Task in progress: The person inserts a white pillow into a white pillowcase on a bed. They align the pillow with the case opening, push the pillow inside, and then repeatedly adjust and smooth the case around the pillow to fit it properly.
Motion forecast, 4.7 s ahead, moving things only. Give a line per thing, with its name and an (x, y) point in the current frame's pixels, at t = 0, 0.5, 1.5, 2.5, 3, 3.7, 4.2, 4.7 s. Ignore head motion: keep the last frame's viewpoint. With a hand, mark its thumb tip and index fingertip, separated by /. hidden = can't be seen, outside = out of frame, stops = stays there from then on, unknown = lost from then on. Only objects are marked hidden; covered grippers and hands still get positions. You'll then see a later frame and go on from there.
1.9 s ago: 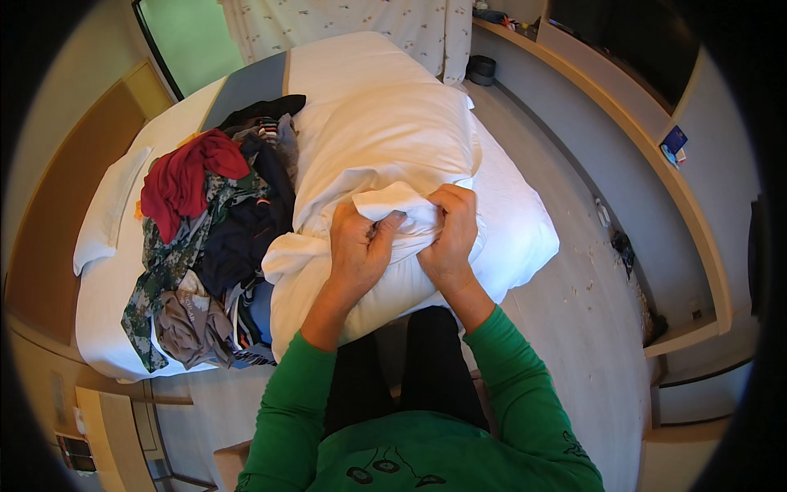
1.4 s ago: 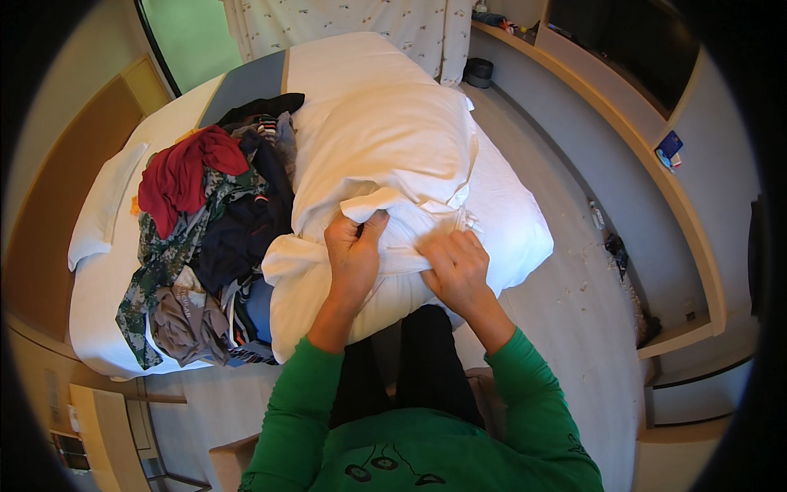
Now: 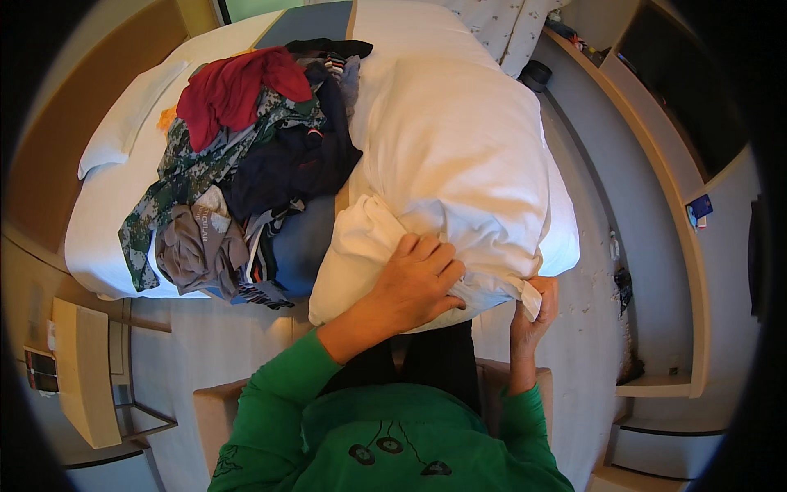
white pillowcase: (445, 172) (453, 177) (442, 182) (430, 184) (438, 184) (442, 177) (445, 174) (451, 169)
white pillow: (350, 289) (360, 295) (396, 320) (406, 328) (388, 327) (392, 330) (399, 335) (403, 331)
left hand: (456, 307)/(459, 270) (451, 315)/(453, 287) (380, 277)/(372, 257) (392, 298)/(380, 281) (414, 271)/(424, 255) (430, 264)/(427, 257) (427, 286)/(439, 270) (445, 230)/(452, 229)
right hand: (517, 288)/(523, 286) (547, 277)/(543, 270) (411, 269)/(419, 245) (408, 276)/(414, 255) (438, 291)/(434, 267) (457, 279)/(446, 257) (464, 278)/(468, 268) (462, 250)/(466, 244)

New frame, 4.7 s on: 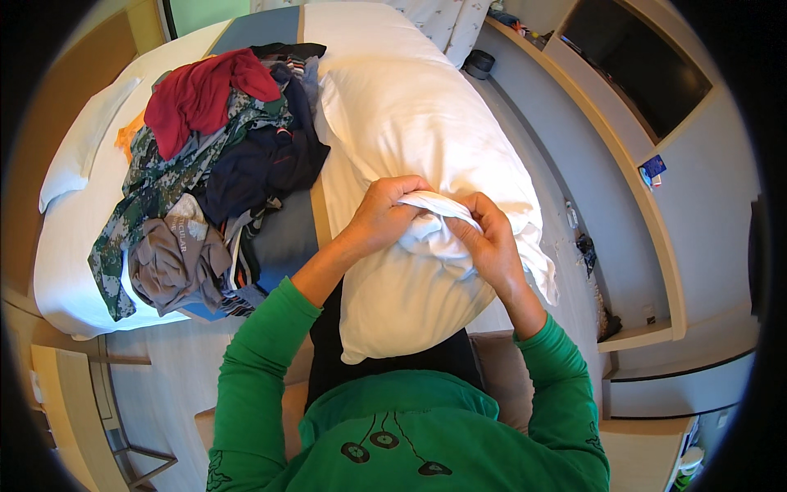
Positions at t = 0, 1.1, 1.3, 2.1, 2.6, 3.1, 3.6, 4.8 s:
white pillowcase: (424, 150) (428, 157) (429, 159) (422, 173) (434, 158) (450, 154) (474, 166) (454, 154)
white pillow: (400, 307) (406, 308) (407, 309) (405, 305) (419, 270) (428, 250) (426, 251) (461, 275)
left hand: (424, 207)/(430, 206) (438, 244)/(442, 223) (434, 239)/(436, 225) (359, 337)/(335, 310) (404, 286)/(406, 271) (440, 310)/(447, 272) (444, 290)/(445, 282) (451, 240)/(450, 235)
right hand: (445, 222)/(447, 216) (449, 245)/(433, 225) (452, 247)/(436, 226) (435, 249)/(428, 244) (441, 243)/(450, 230) (453, 237)/(463, 223) (438, 240)/(451, 222) (472, 241)/(458, 222)

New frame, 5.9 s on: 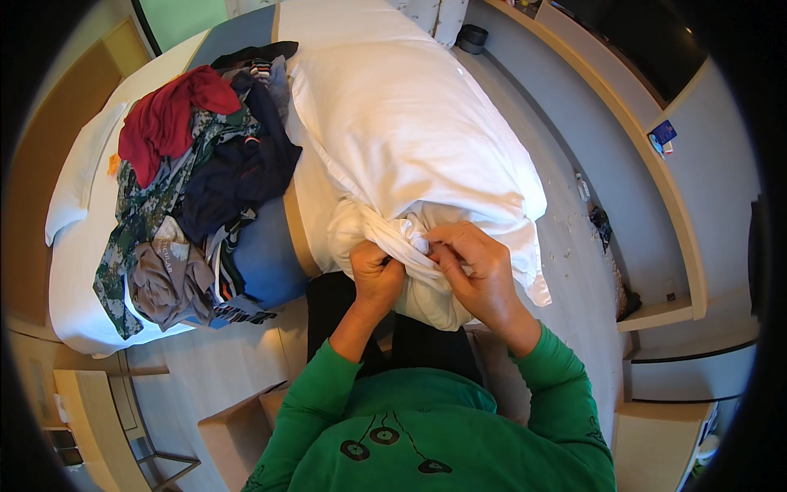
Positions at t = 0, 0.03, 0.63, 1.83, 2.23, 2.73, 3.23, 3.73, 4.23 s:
white pillowcase: (412, 141) (411, 142) (404, 144) (405, 147) (405, 150) (407, 141) (417, 165) (404, 140) (444, 143)
white pillow: (424, 289) (424, 289) (424, 292) (417, 299) (410, 303) (428, 283) (441, 236) (405, 201) (425, 213)
left hand: (405, 246)/(412, 242) (404, 247)/(411, 243) (404, 252)/(412, 249) (395, 239)/(393, 240) (385, 269)/(380, 238) (395, 274)/(378, 237) (445, 260)/(418, 209) (383, 251)/(366, 230) (392, 268)/(388, 245)
right hand: (435, 255)/(429, 240) (432, 253)/(428, 239) (433, 254)/(417, 233) (419, 251)/(416, 240) (432, 263)/(430, 256) (418, 207)/(434, 198) (364, 114)/(374, 101) (444, 83)/(462, 84) (525, 242)/(544, 240)

